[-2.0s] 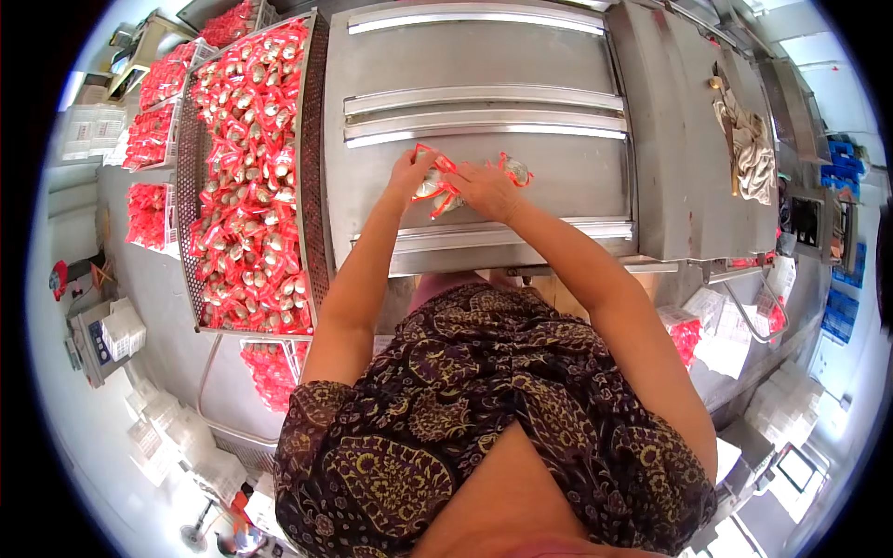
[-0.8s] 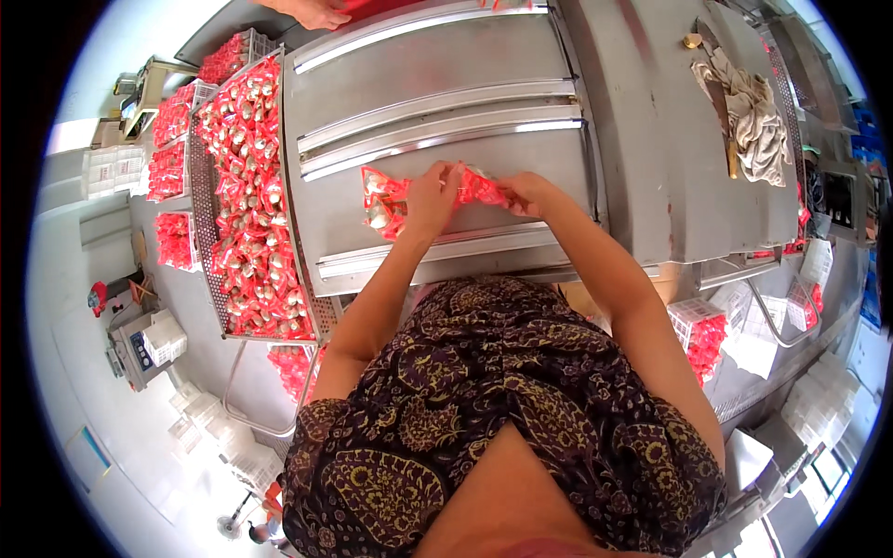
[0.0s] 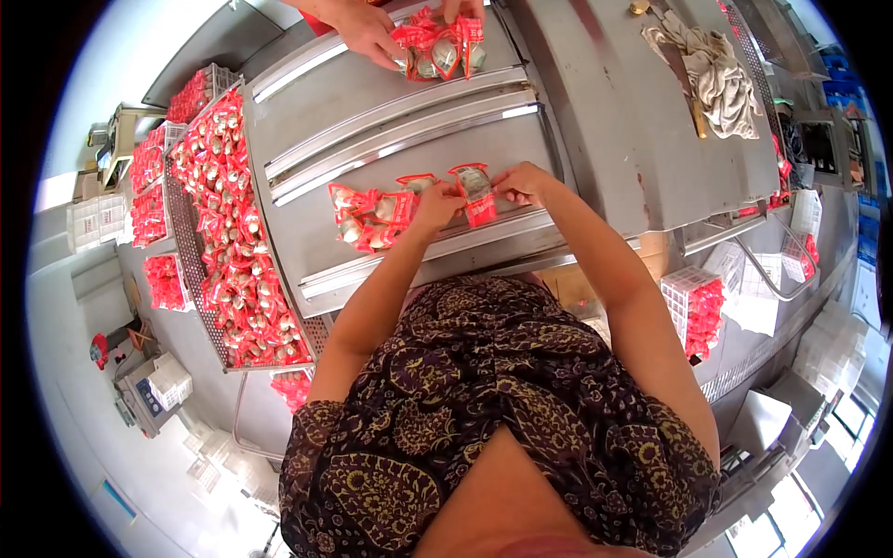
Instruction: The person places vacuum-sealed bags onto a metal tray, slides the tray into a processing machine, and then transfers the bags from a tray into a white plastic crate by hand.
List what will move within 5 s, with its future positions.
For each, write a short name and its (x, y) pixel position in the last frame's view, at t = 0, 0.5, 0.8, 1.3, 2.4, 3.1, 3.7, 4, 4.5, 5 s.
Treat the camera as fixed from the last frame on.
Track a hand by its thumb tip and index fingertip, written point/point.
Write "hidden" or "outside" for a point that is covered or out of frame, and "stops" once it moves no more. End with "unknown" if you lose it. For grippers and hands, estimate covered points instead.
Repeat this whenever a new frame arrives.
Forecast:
red plastic egg pouch: (474, 191) (474, 190) (475, 190) (490, 187) (517, 193) (531, 201) (533, 193) stops
red plastic egg pouch: (416, 186) (416, 186) (416, 186) (416, 186) (416, 186) (416, 186) (433, 188) (450, 192) (474, 199) (473, 209)
red plastic egg pouch: (391, 209) (391, 209) (391, 209) (391, 209) (391, 209) (391, 209) (383, 197) (393, 190) stops
left hand: (466, 199)/(467, 198) (466, 199)/(467, 196) (467, 200)/(469, 196) (470, 193)/(468, 184) (504, 210)/(501, 198) (468, 214)/(463, 212) (410, 215)/(401, 210) (444, 211)/(437, 201) (458, 218)/(453, 205) (406, 187)/(414, 189)
right hand: (493, 189)/(492, 187) (493, 189)/(489, 186) (491, 191)/(490, 185) (513, 186)/(513, 182) (536, 219)/(533, 211) (558, 208)/(571, 198) (449, 177)/(455, 172) (481, 202)/(478, 200) (513, 208)/(512, 197) (492, 223)/(498, 223)

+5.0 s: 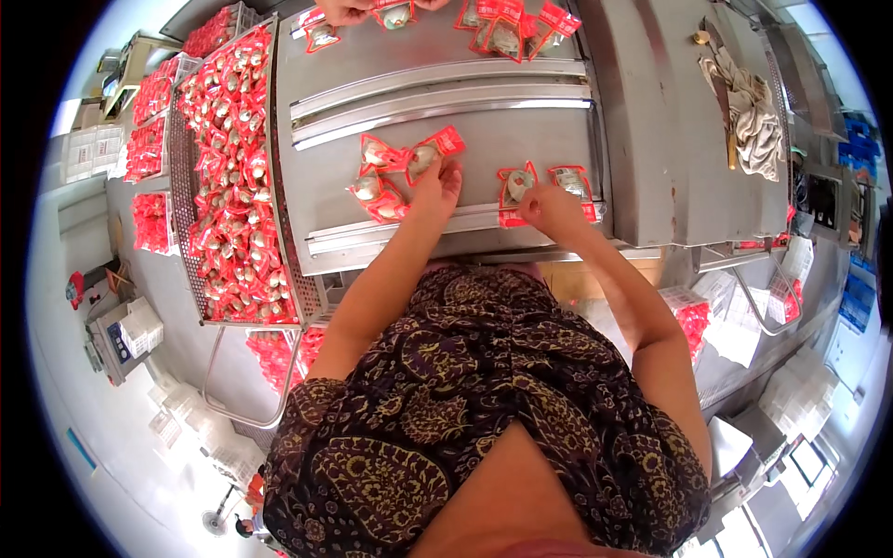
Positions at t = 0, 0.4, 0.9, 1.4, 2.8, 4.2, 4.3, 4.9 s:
red plastic egg pouch: (430, 156) (456, 167) (457, 174) (467, 185) (472, 192) stops
red plastic egg pouch: (367, 187) (367, 187) (367, 187) (367, 187) (421, 179) (412, 200) stops
red plastic egg pouch: (380, 153) (380, 153) (380, 153) (380, 153) (380, 153) (354, 168) (356, 167) (386, 177)
red plastic egg pouch: (388, 205) (388, 205) (388, 205) (388, 205) (388, 205) (339, 179) (341, 183) (347, 159)
left hand: (439, 156)/(446, 161) (456, 182)/(455, 175) (439, 186)/(437, 175) (451, 207)/(449, 189) (400, 198)/(397, 181) (327, 193)/(319, 180) (325, 195)/(317, 182) (341, 168)/(329, 153)
right hand: (527, 209)/(532, 210) (485, 172)/(483, 162) (484, 181)/(486, 170) (480, 221)/(481, 213) (448, 186)/(448, 174) (378, 174)/(378, 180) (374, 170)/(374, 176) (396, 184)/(400, 187)

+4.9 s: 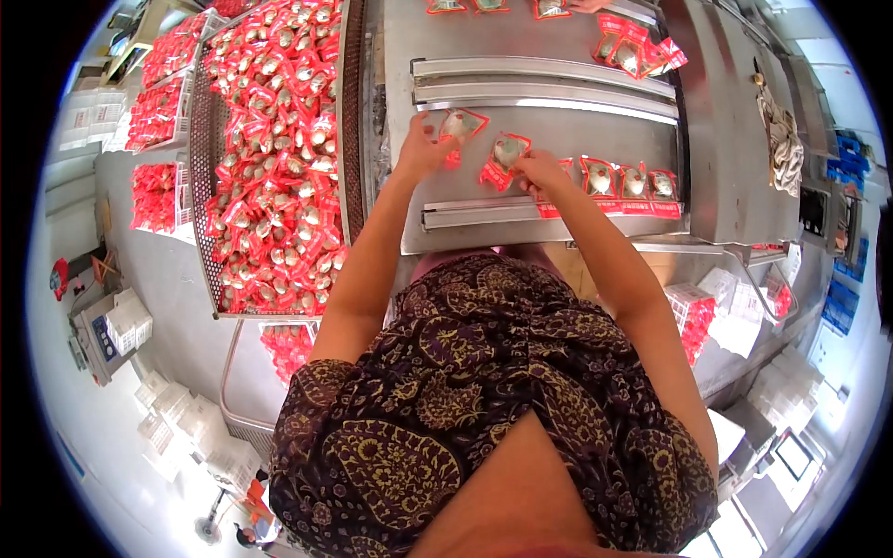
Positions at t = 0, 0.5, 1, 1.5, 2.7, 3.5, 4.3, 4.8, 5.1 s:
red plastic egg pouch: (505, 158) (512, 170) (499, 171) (505, 177) (504, 179) (511, 187) stops
red plastic egg pouch: (458, 133) (463, 132) (463, 132) (463, 132) (463, 132) (455, 166) (456, 189) stops
left hand: (450, 141)/(430, 124) (488, 170)/(490, 168) (472, 178)/(475, 166) (476, 192)/(477, 175) (465, 165)/(461, 167) (434, 180)/(433, 177) (437, 200)/(426, 201) (535, 217)/(534, 203) (543, 215)/(547, 209)
right hand: (511, 166)/(513, 170) (518, 175)/(520, 183) (520, 180)/(522, 174) (526, 186)/(527, 180) (509, 217)/(515, 210) (477, 164)/(483, 138) (493, 230)/(493, 211) (547, 246)/(549, 234) (579, 272)/(582, 265)

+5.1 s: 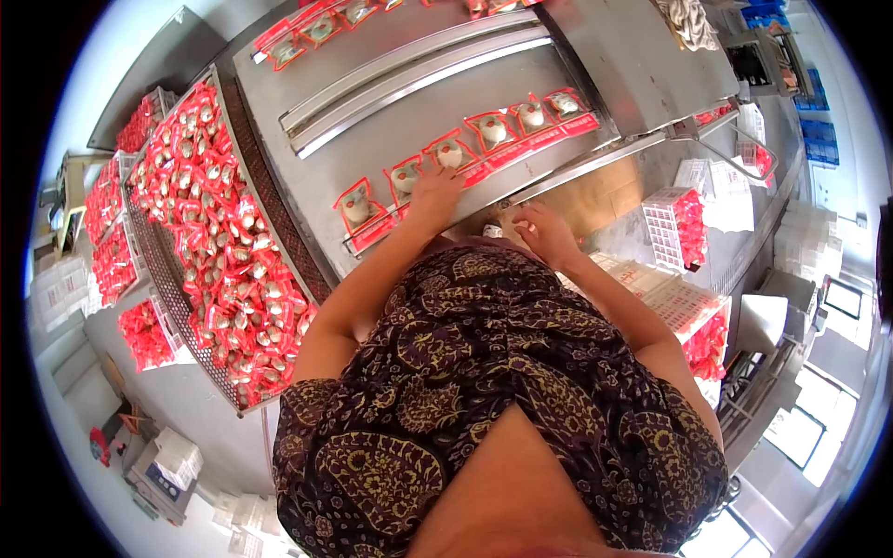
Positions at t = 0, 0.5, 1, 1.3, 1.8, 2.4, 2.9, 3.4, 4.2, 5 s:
left hand: (458, 193)/(459, 185) (497, 171)/(495, 154) (527, 151)/(526, 144) (455, 199)/(452, 174) (401, 225)/(397, 213) (479, 226)/(473, 226) (500, 218)/(492, 220) (494, 256)/(488, 258) (473, 247)/(470, 248) (465, 260)/(462, 261)
right hand: (520, 228)/(518, 220) (592, 221)/(590, 214) (613, 215)/(610, 212) (610, 214)/(607, 211) (599, 210)/(595, 204) (638, 174)/(636, 168) (713, 127)/(713, 107) (703, 126)/(705, 115) stops

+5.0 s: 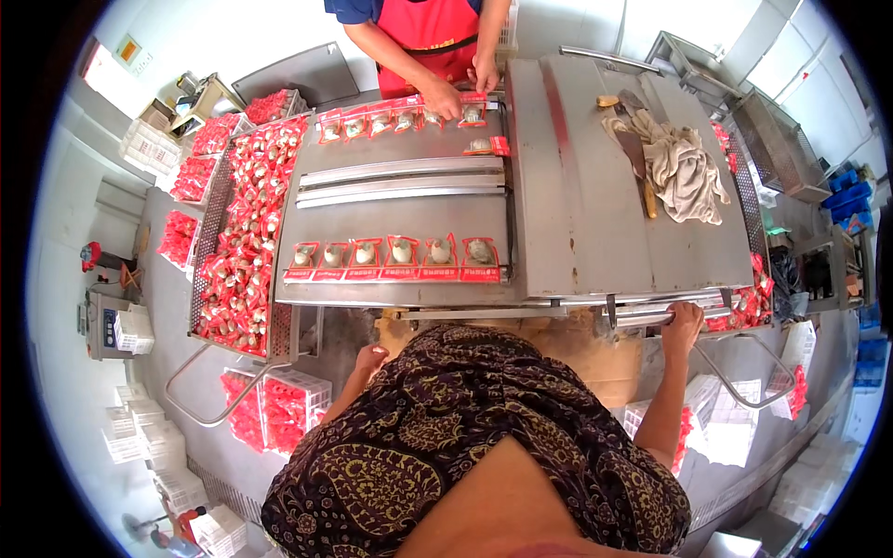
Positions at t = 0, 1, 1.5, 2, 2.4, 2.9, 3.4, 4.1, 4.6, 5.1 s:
steel vacuum sealer lid: (628, 181) (628, 181) (628, 181) (611, 173) (597, 163) (505, 135) (399, 185) (408, 213) (445, 187) (445, 187)
bunch of red vacuum-sealed egg pouches: hidden hidden hidden hidden hidden hidden hidden (682, 266) (682, 266) (640, 261)
left hand: (387, 354)/(387, 354) (387, 391)/(385, 391) (384, 389)/(384, 388) (384, 398)/(379, 397) (389, 388)/(384, 386) (384, 366)/(383, 366) (263, 321)/(260, 316) (352, 301)/(347, 284) (523, 302)/(515, 280) (613, 281)/(598, 249)
right hand: (673, 317)/(673, 311) (708, 310)/(707, 306) (708, 307)/(709, 303) (713, 304)/(713, 298) (717, 308)/(717, 305) (671, 321)/(673, 322) (498, 336)/(508, 332) (428, 345)/(431, 331) (681, 268)/(711, 255) (627, 269)/(643, 241)

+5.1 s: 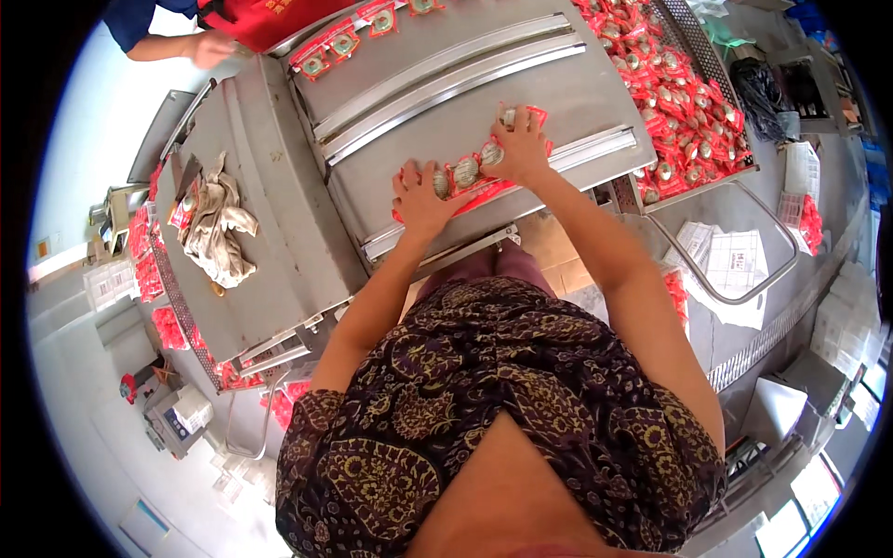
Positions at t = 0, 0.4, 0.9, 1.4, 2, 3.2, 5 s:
bunch of red vacuum-sealed egg pouches: (435, 188) (450, 175) (471, 140) (543, 94) (677, 69) hidden hidden
bunch of red vacuum-sealed egg pouches: (505, 151) (508, 147) (492, 104) (622, 101) (686, 82) hidden hidden
left hand: (468, 197)/(433, 167) (477, 184)/(452, 166) (477, 154)/(453, 135) (538, 109)/(511, 87) (673, 80)/(650, 78) (681, 39)/(681, 26) (538, 511)/(545, 515)
right hand: (487, 170)/(498, 124) (494, 174)/(489, 131) (488, 126)/(487, 83) (627, 113)/(630, 79) (677, 94)/(684, 75) (662, 107)/(668, 92) (432, 338)/(427, 339)

